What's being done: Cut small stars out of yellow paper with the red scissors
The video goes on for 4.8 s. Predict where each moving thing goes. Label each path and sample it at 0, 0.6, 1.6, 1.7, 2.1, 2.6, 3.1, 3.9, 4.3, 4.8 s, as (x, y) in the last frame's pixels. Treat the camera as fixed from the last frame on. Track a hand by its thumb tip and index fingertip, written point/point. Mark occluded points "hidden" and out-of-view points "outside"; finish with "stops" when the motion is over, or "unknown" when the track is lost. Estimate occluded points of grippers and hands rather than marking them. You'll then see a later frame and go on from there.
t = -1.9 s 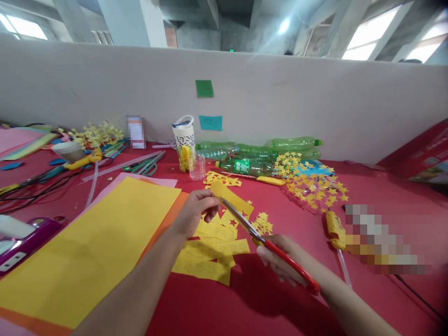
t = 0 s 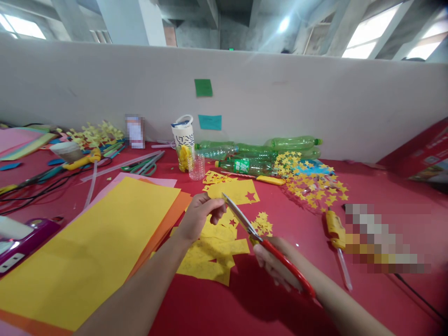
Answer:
yellow paper strip with star cutouts: (235, 192) (235, 197) (230, 195) (228, 193) (228, 193) (227, 194) stops
left hand: (223, 199)/(224, 211) (220, 196)/(221, 208) (223, 198)/(224, 207) (223, 196)/(224, 203) (219, 192)/(222, 202) (220, 192)/(219, 202) stops

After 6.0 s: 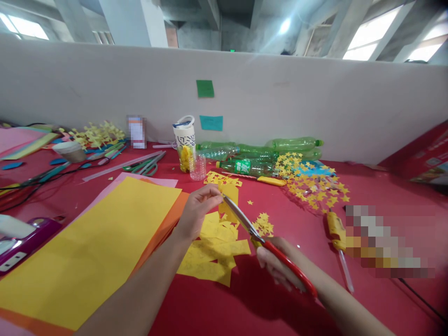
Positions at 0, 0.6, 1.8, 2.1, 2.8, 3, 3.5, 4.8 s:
red-handled scissors: (263, 242) (262, 241) (277, 218) (283, 214) (298, 210) (291, 211) (270, 205) (261, 236)
yellow paper strip with star cutouts: (229, 201) (233, 202) (248, 216) (261, 222) (274, 215) (268, 217) (250, 215) (222, 188)
small yellow paper star: hidden hidden (237, 207) (244, 215) hidden hidden hidden hidden
left hand: (222, 197)/(220, 201) (225, 197)/(224, 203) (239, 210)/(238, 215) (244, 215)/(242, 223) (257, 231)/(256, 229) (251, 209)/(254, 224) (248, 223)/(243, 232) (223, 200)/(222, 206)
right hand: (257, 247)/(265, 266) (251, 244)/(260, 265) (262, 227)/(271, 241) (265, 224)/(279, 238) (279, 218)/(291, 230) (274, 220)/(285, 233) (255, 217)/(268, 226) (246, 242)/(269, 251)

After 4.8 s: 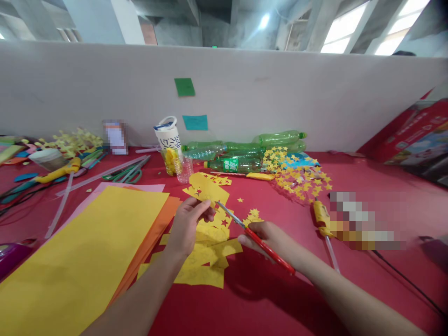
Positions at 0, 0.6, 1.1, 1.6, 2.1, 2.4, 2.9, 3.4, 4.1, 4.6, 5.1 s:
yellow paper strip with star cutouts: (208, 189) (196, 185) (203, 186) (202, 191) (202, 191) (203, 188) (203, 188) (204, 188) (204, 188) (204, 188) (200, 189)
left hand: (210, 202)/(210, 208) (199, 195)/(198, 201) (208, 199)/(208, 202) (211, 201)/(214, 205) (208, 200)/(211, 204) (206, 197)/(205, 203) (206, 198)/(205, 201) (203, 199)/(203, 203) (203, 199)/(201, 204) (203, 198)/(202, 203) (204, 198)/(207, 210)
right hand: (236, 241)/(259, 247) (237, 245)/(259, 248) (236, 242)/(254, 249) (235, 244)/(251, 252) (233, 241)/(249, 255) stops

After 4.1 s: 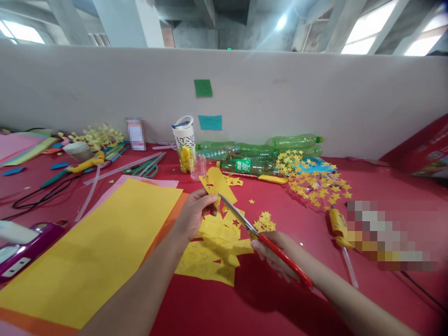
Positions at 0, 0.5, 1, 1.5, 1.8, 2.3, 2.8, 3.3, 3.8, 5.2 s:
yellow paper strip with star cutouts: (219, 186) (219, 187) (216, 187) (218, 188) (219, 188) (219, 188) (220, 184) (222, 184) (224, 184) (229, 190)
left hand: (218, 197)/(216, 202) (218, 196)/(217, 200) (219, 195)/(221, 207) (221, 197)/(223, 211) (222, 198)/(224, 209) (221, 198)/(223, 210) (221, 195)/(223, 197) (216, 192)/(217, 198) stops

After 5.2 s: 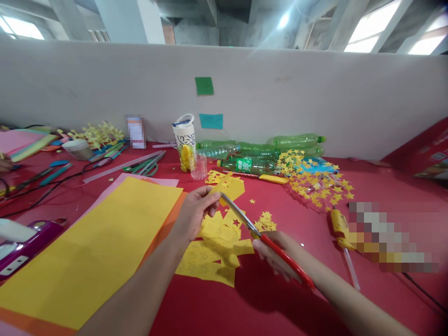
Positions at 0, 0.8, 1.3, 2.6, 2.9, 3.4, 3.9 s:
right hand: (247, 244)/(265, 257) (246, 246)/(266, 257) (249, 242)/(264, 258) (247, 240)/(264, 258) (245, 243)/(264, 257) (246, 245)/(262, 257) (252, 232)/(263, 253)

